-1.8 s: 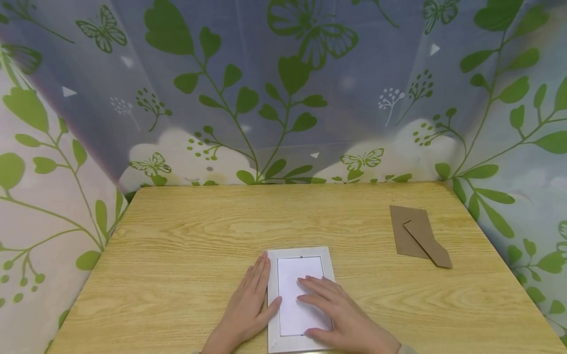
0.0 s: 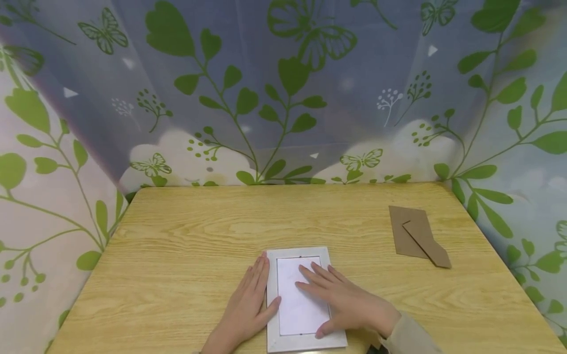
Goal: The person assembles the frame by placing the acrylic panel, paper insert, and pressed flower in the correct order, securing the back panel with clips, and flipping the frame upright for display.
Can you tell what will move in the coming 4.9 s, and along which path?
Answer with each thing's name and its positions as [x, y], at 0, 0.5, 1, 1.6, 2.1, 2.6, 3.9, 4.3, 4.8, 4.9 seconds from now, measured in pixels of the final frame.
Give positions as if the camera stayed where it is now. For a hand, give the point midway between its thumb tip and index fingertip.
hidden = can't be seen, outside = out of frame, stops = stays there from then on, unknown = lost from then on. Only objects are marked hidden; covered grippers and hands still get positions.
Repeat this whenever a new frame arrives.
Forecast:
right hand: [304, 301] [303, 296] [303, 296] [291, 294] unknown

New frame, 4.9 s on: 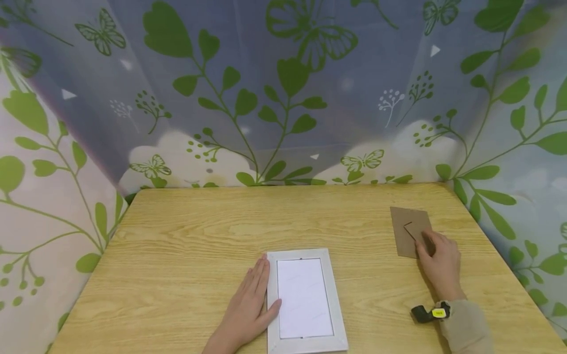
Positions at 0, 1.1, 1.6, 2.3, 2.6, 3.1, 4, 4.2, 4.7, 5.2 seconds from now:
brown back panel with stand: [415, 234] [406, 230] [393, 223] [359, 235] [341, 251] [316, 286] [303, 299] stops
right hand: [413, 233] [406, 234] [397, 226] [367, 238] [349, 253] [326, 285] [307, 299] [306, 298] [306, 299] [306, 302]

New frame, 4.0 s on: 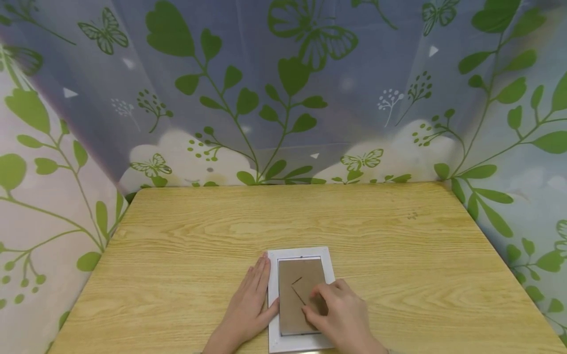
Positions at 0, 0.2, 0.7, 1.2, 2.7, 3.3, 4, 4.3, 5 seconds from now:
right hand: [308, 296] [306, 295] [307, 297] [306, 300] [306, 245] [304, 248] [304, 249] [304, 250] [300, 252]

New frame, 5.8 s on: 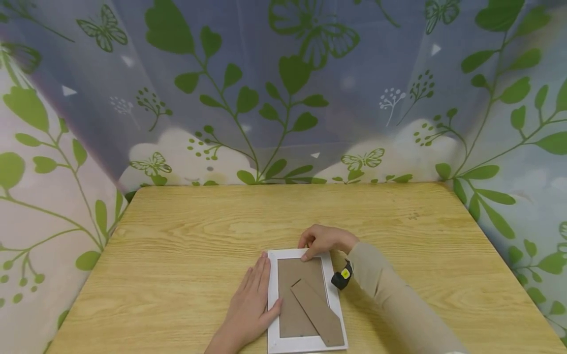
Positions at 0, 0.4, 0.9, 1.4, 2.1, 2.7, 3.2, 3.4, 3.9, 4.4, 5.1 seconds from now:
right hand: [301, 252] [302, 252] [302, 251] [302, 252] [303, 252] [301, 246] [305, 290] [306, 313] [306, 323] [304, 322] [304, 317]

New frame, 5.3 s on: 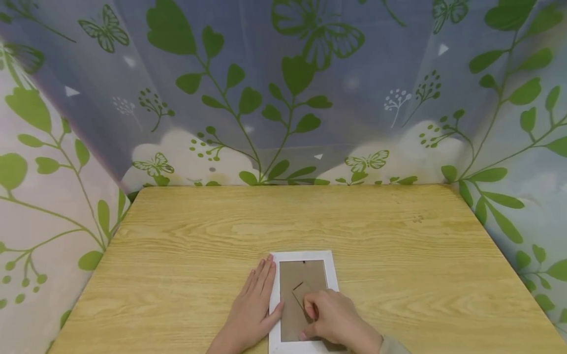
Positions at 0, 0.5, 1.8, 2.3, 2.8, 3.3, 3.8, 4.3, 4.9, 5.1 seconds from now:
white picture frame: [306, 301] [306, 301] [306, 301] [306, 301] [306, 301] [306, 299] [307, 276] [307, 255] [307, 247] [307, 246]
brown back panel with stand: [306, 301] [306, 301] [306, 301] [306, 301] [306, 301] [305, 299] [306, 275] [306, 254] [306, 246] [306, 245]
right hand: [306, 320] [307, 321] [308, 326] [310, 285] [327, 268] [324, 267] [326, 249] [325, 232] [325, 224] [322, 227]

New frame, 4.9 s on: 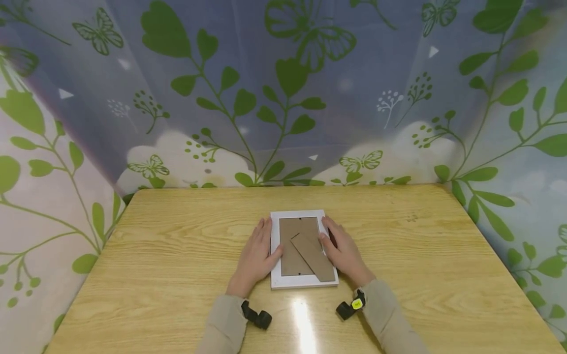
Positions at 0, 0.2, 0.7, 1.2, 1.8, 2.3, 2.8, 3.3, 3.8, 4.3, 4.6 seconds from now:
white picture frame: [302, 247] [302, 246] [302, 246] [298, 242] [300, 232] [309, 230] [309, 230] [309, 229] [312, 229] [316, 229] [319, 230]
brown back panel with stand: [301, 246] [301, 245] [301, 245] [298, 241] [302, 231] hidden hidden hidden hidden hidden hidden
left hand: [276, 228] [275, 227] [277, 229] [274, 219] [288, 202] [308, 197] [305, 195] [301, 191] [286, 214] [301, 225] [302, 226]
right hand: [320, 224] [317, 228] [316, 232] [314, 231] [311, 223] [310, 221] [315, 212] [309, 204] [314, 202] [323, 202] [328, 200]

